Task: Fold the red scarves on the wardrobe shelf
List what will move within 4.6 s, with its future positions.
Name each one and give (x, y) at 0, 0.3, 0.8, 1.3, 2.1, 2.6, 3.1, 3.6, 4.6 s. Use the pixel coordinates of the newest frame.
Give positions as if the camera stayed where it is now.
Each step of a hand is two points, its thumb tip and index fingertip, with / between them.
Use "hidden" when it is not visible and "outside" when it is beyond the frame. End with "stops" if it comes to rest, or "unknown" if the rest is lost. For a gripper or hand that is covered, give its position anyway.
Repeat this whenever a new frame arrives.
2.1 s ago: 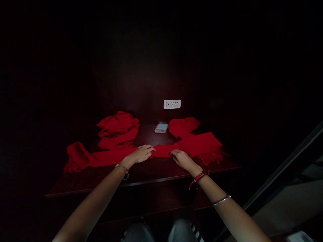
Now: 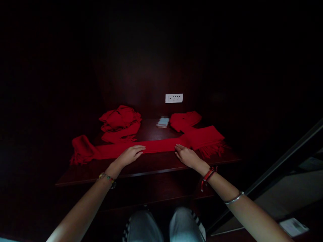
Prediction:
red fringed scarf: (154, 146) (153, 147) (150, 145) (149, 144) (149, 146) (150, 146) (151, 146) (167, 126) (191, 137)
left hand: (143, 152)/(146, 149) (143, 152)/(146, 148) (141, 147)/(145, 147) (144, 148)/(143, 148) (143, 150)/(143, 150) (150, 141)/(151, 140) (154, 140)/(154, 141) (172, 117)/(171, 118) (207, 131)/(206, 121)
right hand: (176, 152)/(174, 148) (162, 152)/(160, 149) (156, 151)/(156, 149) (156, 151)/(155, 149) (156, 150)/(156, 151) (158, 150)/(158, 151) (159, 150)/(158, 151) (179, 127)/(178, 126) (223, 134)/(217, 128)

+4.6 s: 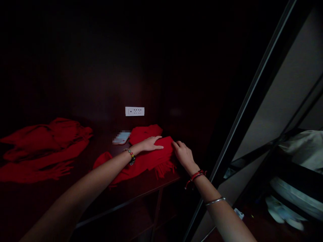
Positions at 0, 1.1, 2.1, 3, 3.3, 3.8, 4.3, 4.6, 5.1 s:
red fringed scarf: (149, 156) (144, 158) (132, 161) (113, 165) (111, 167) (109, 168) (106, 170) (106, 176) (103, 181)
left hand: (163, 148)/(163, 137) (149, 145)/(151, 145) (91, 175)/(95, 157) (80, 160)/(90, 148) (82, 163)/(82, 152) (76, 170)/(80, 154) (73, 166)/(79, 156) (64, 176)/(75, 172) (57, 195)/(70, 174)
right hand: (177, 149)/(173, 144) (172, 152)/(168, 149) (172, 153)/(171, 151) (122, 168)/(123, 166) (124, 167)/(124, 168) (126, 164)/(126, 165) (127, 165)/(127, 165) (125, 170)/(123, 170) (122, 172)/(122, 172)

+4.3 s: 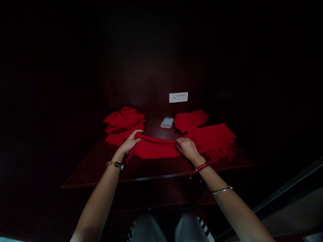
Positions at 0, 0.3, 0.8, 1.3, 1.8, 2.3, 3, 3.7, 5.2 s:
red fringed scarf: (161, 145) (161, 149) (161, 152) (160, 152) (159, 152) (159, 152) (160, 152) (160, 153) (169, 148)
left hand: (141, 138)/(143, 132) (136, 145)/(142, 143) (137, 155)/(141, 144) (136, 156)/(138, 144) (135, 156)/(134, 144) (138, 155)/(138, 148) (135, 152)/(138, 151) (135, 158)/(137, 162) (186, 153)/(188, 152)
right hand: (178, 144)/(177, 144) (176, 147)/(174, 147) (175, 149)/(174, 148) (173, 154)/(169, 151) (173, 153)/(170, 153) (173, 153)/(171, 152) (173, 152)/(171, 151) (174, 155)/(171, 153) (208, 144)/(202, 140)

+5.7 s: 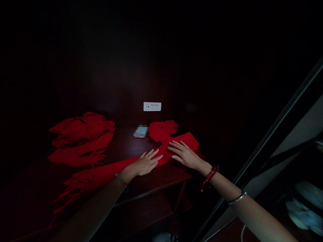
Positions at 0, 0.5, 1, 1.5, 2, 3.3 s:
red fringed scarf: (144, 160) (148, 160) (137, 167) (135, 167) (135, 166) (142, 162)
left hand: (158, 163)/(163, 157) (146, 168)/(149, 159) (118, 174)/(123, 162) (120, 174)/(124, 165) (127, 169)/(125, 165) (140, 157)/(143, 147)
right hand: (172, 157)/(167, 147) (165, 153)/(164, 143) (150, 161)/(147, 149) (141, 176)/(140, 164) (141, 174)/(139, 174) (154, 164)/(148, 161)

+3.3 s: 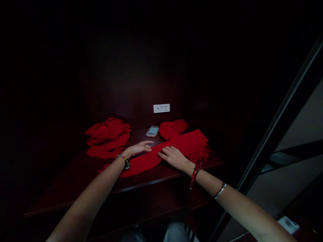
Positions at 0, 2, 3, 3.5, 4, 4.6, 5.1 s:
red fringed scarf: (154, 155) (187, 140) (129, 148) (131, 148) (134, 146) stops
stack of folded red scarves: (192, 147) (189, 146) (128, 156) (129, 155) (131, 154) stops
left hand: (153, 151)/(155, 144) (193, 144)/(191, 142) (131, 162)/(132, 152) (127, 137)/(128, 139) (129, 145)/(130, 144) (129, 145)/(128, 145) (129, 143)/(129, 143)
right hand: (164, 156)/(159, 154) (197, 141)/(195, 137) (153, 145)/(148, 142) (140, 147)/(140, 142) (141, 143)/(144, 142) (146, 140)/(145, 142) (148, 135)/(149, 132)

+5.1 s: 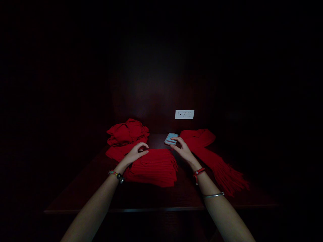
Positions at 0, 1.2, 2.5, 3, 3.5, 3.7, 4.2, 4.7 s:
red fringed scarf: (155, 155) (156, 155) (154, 158) (159, 168) (161, 169) (163, 168) (168, 169) (170, 169)
stack of folded red scarves: (153, 168) (154, 170) (113, 176) (113, 173) stops
left hand: (148, 151)/(148, 149) (148, 148)/(151, 146) (102, 163)/(112, 158) (144, 164)/(144, 157) (150, 165)/(149, 156) (169, 166)/(165, 159) unknown
right hand: (171, 145)/(171, 141) (165, 154)/(165, 153) (184, 151)/(185, 152) (189, 164)/(192, 164) (185, 166)/(181, 160) (186, 170)/(181, 167) (194, 165)/(190, 165) (203, 173)/(200, 175)

